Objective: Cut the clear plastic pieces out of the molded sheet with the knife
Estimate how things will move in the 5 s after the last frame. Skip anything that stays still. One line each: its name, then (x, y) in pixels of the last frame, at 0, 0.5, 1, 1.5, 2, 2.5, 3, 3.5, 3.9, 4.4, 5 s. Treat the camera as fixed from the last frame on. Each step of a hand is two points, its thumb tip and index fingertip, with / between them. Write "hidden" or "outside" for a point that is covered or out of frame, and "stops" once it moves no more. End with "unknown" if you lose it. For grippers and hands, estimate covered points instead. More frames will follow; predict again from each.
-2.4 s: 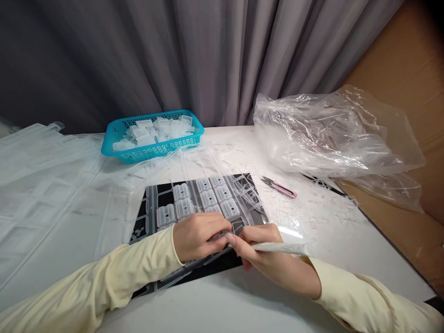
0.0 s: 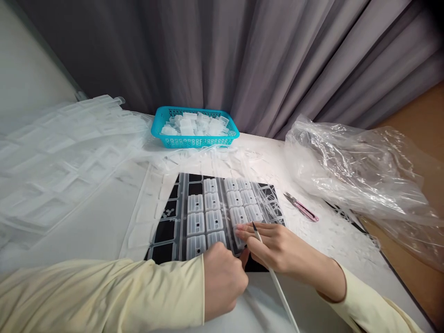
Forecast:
craft knife with white wrapped handle: (276, 280) (272, 279) (269, 278) (266, 276) (263, 274) (262, 272) (319, 223) (293, 219) (294, 221) (292, 224) (294, 234)
clear molded plastic sheet with pieces: (205, 218) (207, 216) (205, 217) (205, 218) (204, 217) (203, 217) (218, 208) (227, 201) stops
left hand: (230, 280)/(228, 285) (231, 274)/(243, 255) (233, 274)/(245, 259) (227, 251)/(228, 257) (233, 254)/(226, 265) (231, 255)/(227, 262) (246, 253)/(245, 246) (243, 239)/(255, 238) (242, 240)/(255, 238) (241, 241)/(256, 240) (236, 239)/(252, 245)

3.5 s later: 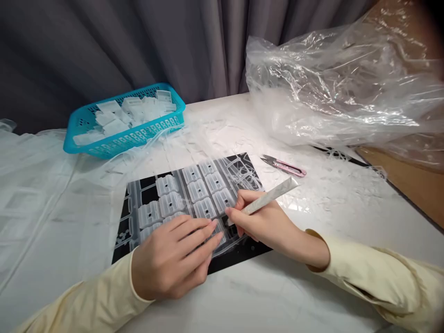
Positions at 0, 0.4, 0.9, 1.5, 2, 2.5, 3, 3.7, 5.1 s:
craft knife with white wrapped handle: (264, 200) (264, 202) (262, 207) (266, 219) (265, 220) (284, 205) (249, 271) (244, 269) (236, 264)
left hand: (207, 248)/(223, 239) (207, 248)/(223, 239) (206, 251)/(225, 242) (197, 253)/(222, 247) (192, 260)/(214, 258) (189, 261)/(213, 257) (200, 255)/(212, 250) (194, 234)/(185, 260) (201, 242)/(192, 245)
right hand: (229, 214)/(244, 221) (233, 214)/(247, 222) (233, 219)/(253, 224) (234, 220)/(252, 224) (234, 219)/(248, 225) (240, 201)/(258, 216) (220, 239)/(229, 248) (224, 241)/(227, 255) (219, 244)/(225, 258)

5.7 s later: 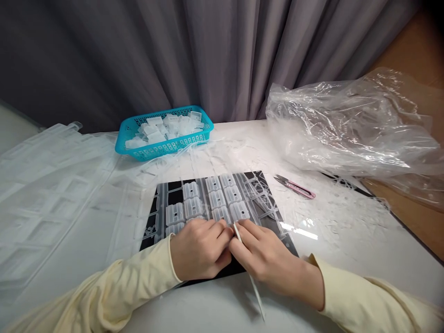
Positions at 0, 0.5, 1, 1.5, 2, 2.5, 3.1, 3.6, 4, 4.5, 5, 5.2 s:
craft knife with white wrapped handle: (250, 272) (254, 264) (275, 262) (265, 261) (253, 264) (251, 275) (260, 211) hidden hidden hidden (258, 111) (223, 155)
clear molded plastic sheet with pieces: (198, 215) (198, 214) (198, 214) (198, 214) (198, 218) (195, 228) (200, 228) (174, 190) (152, 251) (301, 237) (203, 229) (203, 229)
left hand: (231, 244)/(226, 245) (225, 245)/(216, 255) (219, 237)/(212, 252) (221, 237)/(212, 251) (232, 263)/(218, 244) (187, 204)/(196, 202) (172, 189)/(169, 181) (36, 242)/(88, 238) unknown
right hand: (238, 243)/(239, 255) (248, 237)/(246, 256) (249, 229)/(254, 242) (251, 234)/(252, 245) (245, 261)/(241, 263) (240, 262)/(237, 269) (246, 209)/(241, 217) unknown

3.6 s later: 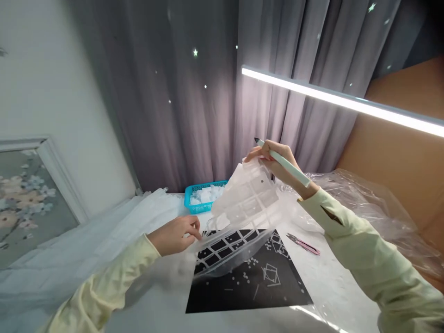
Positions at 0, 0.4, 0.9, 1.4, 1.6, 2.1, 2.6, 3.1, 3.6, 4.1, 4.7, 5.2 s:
craft knife with white wrapped handle: (283, 162) (309, 116) (413, 45) (274, 191) (260, 206) (277, 246) (279, 253) (278, 253) (276, 252) (277, 249) (277, 249) (277, 253)
clear molded plastic sheet with pieces: (236, 222) (247, 227) (292, 230) (241, 267) stops
right hand: (264, 161)/(275, 159) (263, 131)/(288, 126) (325, 119)/(364, 92) unknown

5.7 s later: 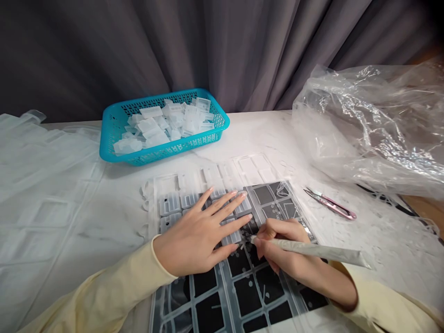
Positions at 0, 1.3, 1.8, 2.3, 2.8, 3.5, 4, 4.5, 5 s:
craft knife with white wrapped handle: (309, 250) (303, 262) (302, 264) (300, 248) (299, 265) (297, 264) (298, 247) (287, 229) (290, 240)
left hand: (236, 247)/(252, 218) (239, 241)/(253, 235) (242, 238)/(253, 230) (237, 242)/(254, 232) (238, 240)/(249, 232) (237, 238)/(250, 229) (236, 241)/(249, 231) (238, 237)/(228, 250) (224, 240)/(228, 252)
right hand: (261, 242)/(278, 254) (259, 248)/(276, 253) (259, 249)/(275, 253) (258, 241)/(275, 254) (254, 250)/(274, 258) (251, 245)/(272, 257) (256, 245)/(263, 243) (256, 238)/(258, 228) (255, 240)/(257, 233)

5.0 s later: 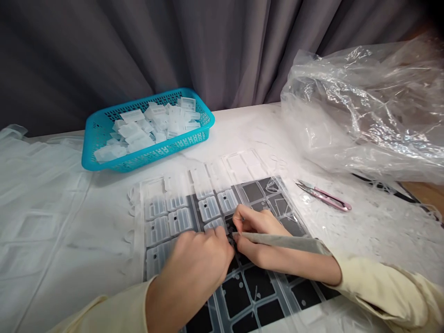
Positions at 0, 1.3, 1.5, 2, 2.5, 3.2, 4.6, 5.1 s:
craft knife with white wrapped handle: (279, 240) (277, 240) (282, 249) (277, 241) (277, 247) (271, 242) (310, 275) (243, 292)
clear molded plastic sheet with pieces: (214, 250) (214, 250) (214, 250) (216, 249) (215, 249) (213, 249) (215, 261) (205, 275)
left hand: (211, 244)/(217, 256) (212, 242)/(205, 260) (214, 245)/(209, 263) (214, 248)/(210, 268) (214, 231)/(210, 217) (212, 238)/(218, 229) (224, 266)/(228, 268) (195, 281)/(205, 247)
right hand: (243, 242)/(244, 235) (242, 233)/(245, 229) (241, 239)/(244, 234) (242, 231)/(244, 228) (236, 235)/(242, 232) (239, 230)/(241, 226) (239, 241)/(225, 242) (220, 258)/(202, 252)

